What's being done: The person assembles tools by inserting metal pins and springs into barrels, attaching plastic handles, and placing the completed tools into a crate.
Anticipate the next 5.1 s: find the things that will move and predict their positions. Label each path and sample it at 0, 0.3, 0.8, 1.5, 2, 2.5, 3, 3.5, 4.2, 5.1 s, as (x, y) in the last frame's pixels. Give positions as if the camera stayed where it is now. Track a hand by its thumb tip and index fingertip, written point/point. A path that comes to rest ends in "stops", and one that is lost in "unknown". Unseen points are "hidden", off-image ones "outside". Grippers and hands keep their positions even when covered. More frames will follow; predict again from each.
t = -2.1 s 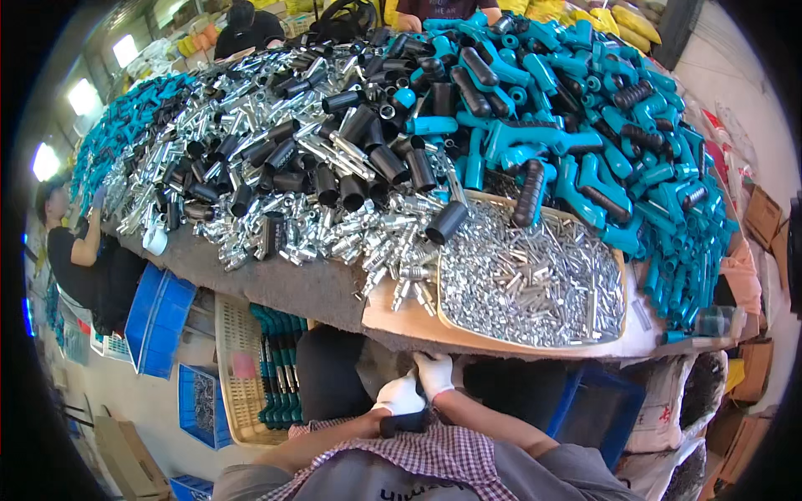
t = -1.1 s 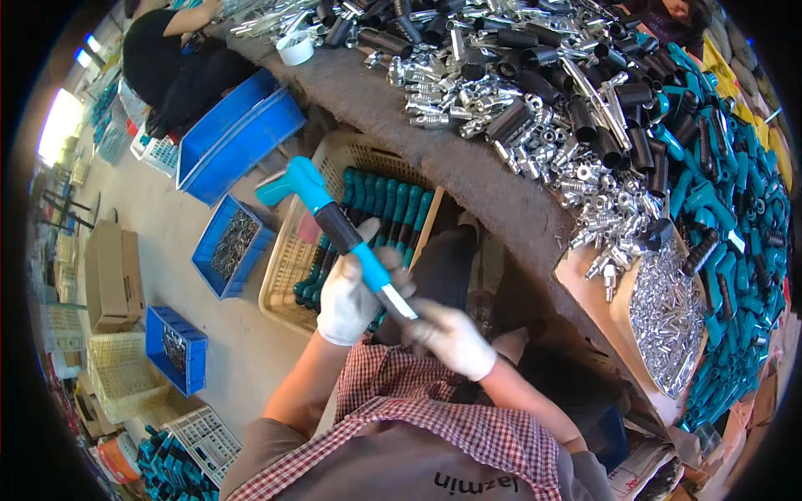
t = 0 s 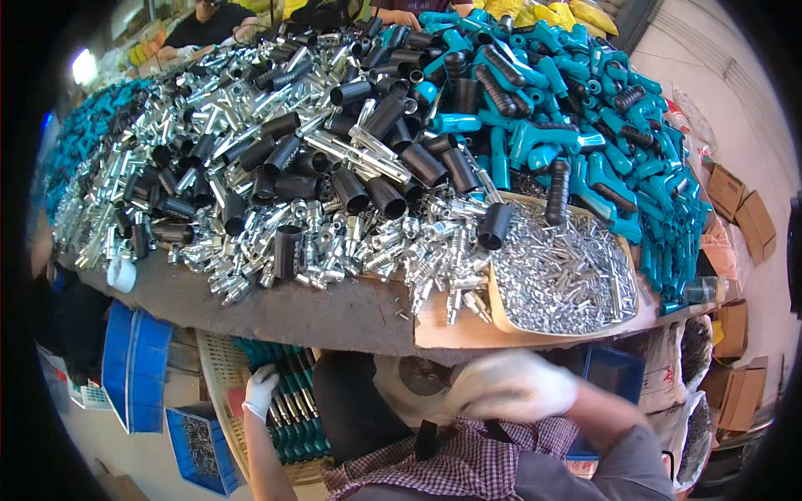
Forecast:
silver metal barrel: hidden hidden hidden (425, 364) (464, 421) (470, 404) (485, 412) (495, 418) (497, 409) (426, 432)
slotted silver inner tube: hidden hidden (330, 148) (503, 331) (510, 373) (515, 405) (512, 407) (509, 408) (517, 388) (458, 400)
short coil spring: hidden hidden hidden hidden hidden (538, 405) (527, 404) (519, 402) (529, 377) (477, 378)
long metal firing pin: hidden hidden hidden hidden hidden hidden hidden (560, 359) (590, 376) (504, 402)
left hand: (270, 386)/(270, 378) (311, 347)/(324, 315) (208, 188)/(197, 188) (422, 369)/(420, 347) (481, 434)/(469, 411) (483, 411)/(437, 360) (509, 454)/(522, 430) (496, 428)/(494, 411) (505, 424)/(499, 395) (446, 441)/(428, 412)
right hand: (473, 409)/(451, 401) (492, 183)/(483, 179) (375, 156)/(376, 155) (507, 347)/(492, 338) (584, 267)/(589, 247) (544, 418)/(529, 395) (531, 437)/(508, 413) (568, 364)/(564, 363) (602, 375)/(595, 365) (526, 400)/(519, 390)

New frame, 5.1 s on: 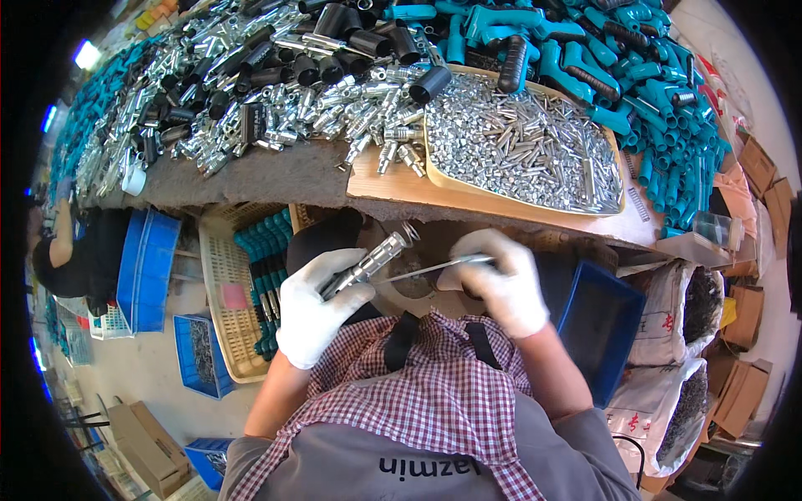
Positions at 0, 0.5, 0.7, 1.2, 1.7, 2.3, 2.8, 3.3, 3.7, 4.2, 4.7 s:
silver metal barrel: (348, 278) (365, 298) (367, 302) (362, 302) (361, 297) (367, 291) (334, 264) (331, 260) (338, 266) (361, 274) (392, 300)
slotted silver inner tube: (386, 250) (410, 281) (411, 287) (411, 290) (411, 286) (414, 278) (382, 243) (370, 237) (380, 245) (413, 254) hidden
short coil spring: (410, 232) (437, 268) (438, 274) (443, 280) (442, 275) (447, 267) (406, 231) (390, 225) (403, 231) (441, 240) hidden
long metal firing pin: (439, 267) (467, 264) (469, 268) (472, 272) (473, 269) (449, 265) hidden hidden hidden hidden hidden
teal slotted plastic tube: (456, 41) (456, 41) (456, 41) (456, 41) (456, 41) (456, 41) (456, 41) (451, 46) (483, 26) (512, 196) (469, 288)
left hand: (366, 292)/(356, 259) (382, 309)/(371, 280) (384, 315)/(372, 284) (383, 320)/(386, 282) (380, 314)/(381, 282) (390, 305)/(386, 277) (356, 274)/(353, 252) (344, 265)/(339, 246) (355, 274)/(351, 255) (383, 282)/(379, 255) (414, 320)/(411, 282)
right hand: (463, 269)/(461, 260) (469, 274)/(466, 261) (465, 280)/(462, 269) (468, 285)/(464, 275) (466, 280)/(461, 271) (461, 262)/(435, 252) (456, 92)/(446, 87) (459, 44)/(460, 45) (499, 26)/(482, 3) (524, 229)/(513, 191) (489, 302)/(473, 270)

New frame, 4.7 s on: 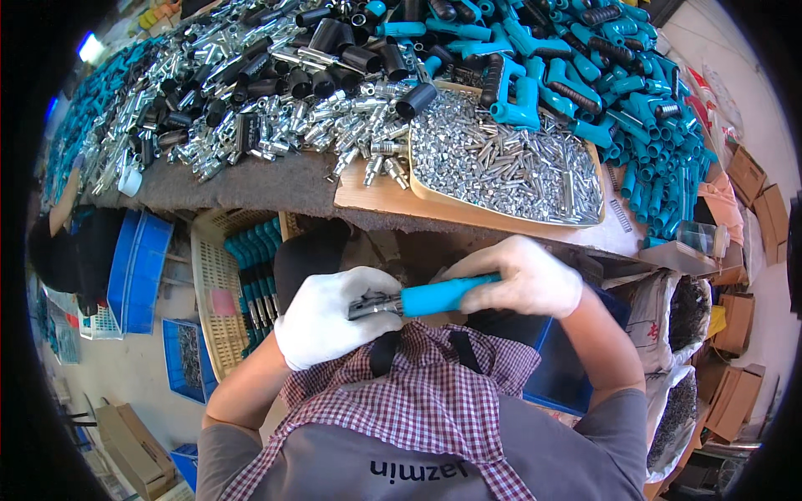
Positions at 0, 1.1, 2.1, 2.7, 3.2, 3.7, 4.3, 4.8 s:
teal slotted plastic tube: (449, 296) (416, 323) (378, 304) (380, 308) (379, 319) (386, 323) (415, 288) (403, 276)
left hand: (395, 324)/(393, 288) (418, 347)/(427, 302) (384, 322)/(386, 288) (378, 328)/(375, 306) (382, 339)/(380, 310) (387, 344)/(389, 310) (394, 318)/(398, 276) (382, 306)/(386, 262)
right hand: (467, 308)/(453, 278) (439, 312)/(424, 291) (424, 297)/(420, 290) (420, 301)/(416, 293) (411, 315)/(409, 308) (410, 329)/(414, 315) (458, 169)/(467, 158) (474, 167)/(462, 175)

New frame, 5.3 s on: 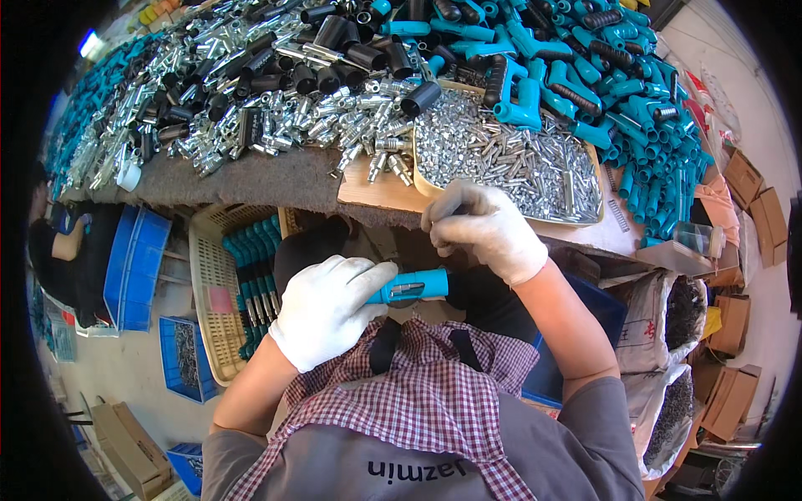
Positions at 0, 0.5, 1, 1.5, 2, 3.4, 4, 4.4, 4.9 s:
teal slotted plastic tube: (409, 288) (408, 303) (392, 278) (365, 267) (393, 284) (420, 282) (456, 310) (444, 307) (428, 303)
small metal pin: (430, 224) (406, 281) hidden hidden hidden hidden hidden hidden hidden
small metal pin: hidden hidden hidden (475, 138) (394, 254) hidden hidden hidden hidden
left hand: (378, 315)/(385, 270) (384, 318)/(403, 260) (359, 303)/(372, 259) (342, 296)/(347, 252) (363, 309)/(375, 253) (306, 257)/(309, 241) (357, 297)/(356, 298) (372, 260)/(371, 258) (340, 256)/(339, 250)
right hand: (439, 232)/(437, 224) (405, 278)/(402, 264) (464, 166)/(468, 155) (480, 136)/(482, 131) (412, 252)/(407, 247) (433, 298)/(434, 277) (460, 317)/(450, 317) (463, 290)/(457, 289) (437, 305)/(427, 308)

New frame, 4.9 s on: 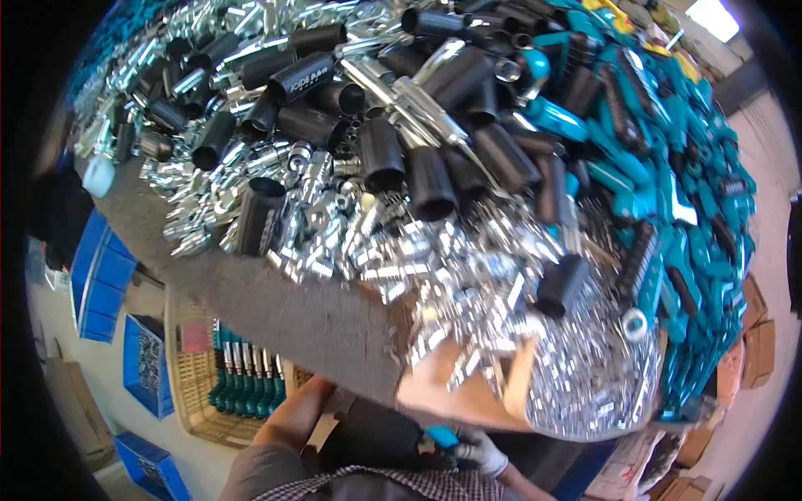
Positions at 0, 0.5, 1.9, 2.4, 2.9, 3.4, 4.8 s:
silver metal barrel: hidden (358, 421) hidden hidden (276, 484) outside outside
teal slotted plastic tube: (442, 437) (407, 468) (438, 500) (346, 437) (256, 413) outside outside
black ribbed grip sleeve: (259, 217) (259, 217) (259, 217) (259, 217) (285, 282) (551, 453) (542, 476)
left hand: (342, 323)/(342, 313) outside outside/(438, 482) (338, 488)/(332, 422) (258, 455)/(268, 394) outside/(468, 483) outside/(528, 498)
right hand: (456, 449)/(438, 436) outside/(409, 474) outside (312, 401)/(303, 335) (314, 328)/(346, 273) (577, 476)/(604, 446) (578, 494)/(587, 473)

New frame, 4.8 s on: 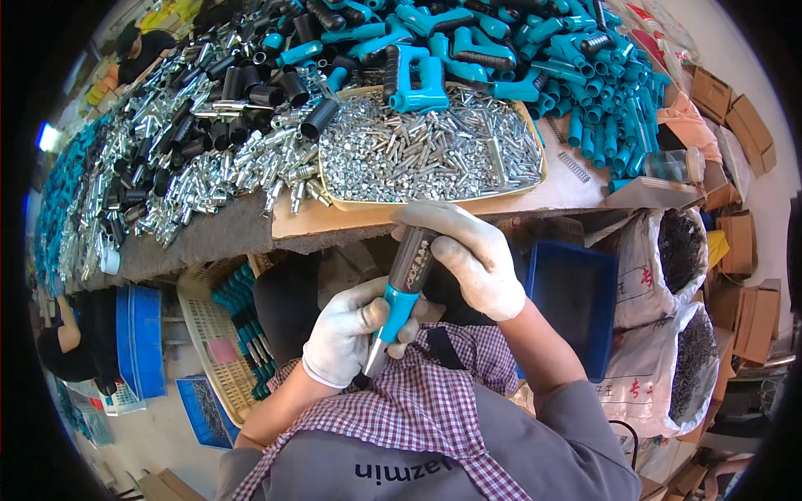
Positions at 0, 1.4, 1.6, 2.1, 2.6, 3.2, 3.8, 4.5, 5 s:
teal slotted plastic tube: (396, 313) (351, 252) (343, 250) (307, 264) (276, 335) (297, 353) (287, 344) (303, 354) (313, 359)
black ribbed grip sleeve: (412, 259) (334, 271) (328, 270) (296, 283) (308, 312) (333, 347) (306, 323) (307, 342) (336, 347)
teal pistol handle with black grip: (396, 71) (396, 71) (398, 61) (461, 135) (418, 270) (388, 338) (368, 278) (380, 314) (390, 310)
left hand: (376, 298)/(417, 290) (349, 305)/(325, 246) (345, 303)/(320, 244) (313, 318)/(290, 257) (309, 346)/(290, 284) (323, 384)/(342, 337) (319, 343)/(305, 322) (314, 338)/(311, 317) (321, 349)/(319, 337)
right hand: (436, 252)/(407, 217) (356, 158)/(349, 144) (382, 77)/(408, 48) (469, 120)/(445, 101) (410, 262)/(390, 245) (402, 340)/(365, 332) (384, 289)/(351, 257) (369, 261)/(345, 247) (350, 269)/(345, 267)

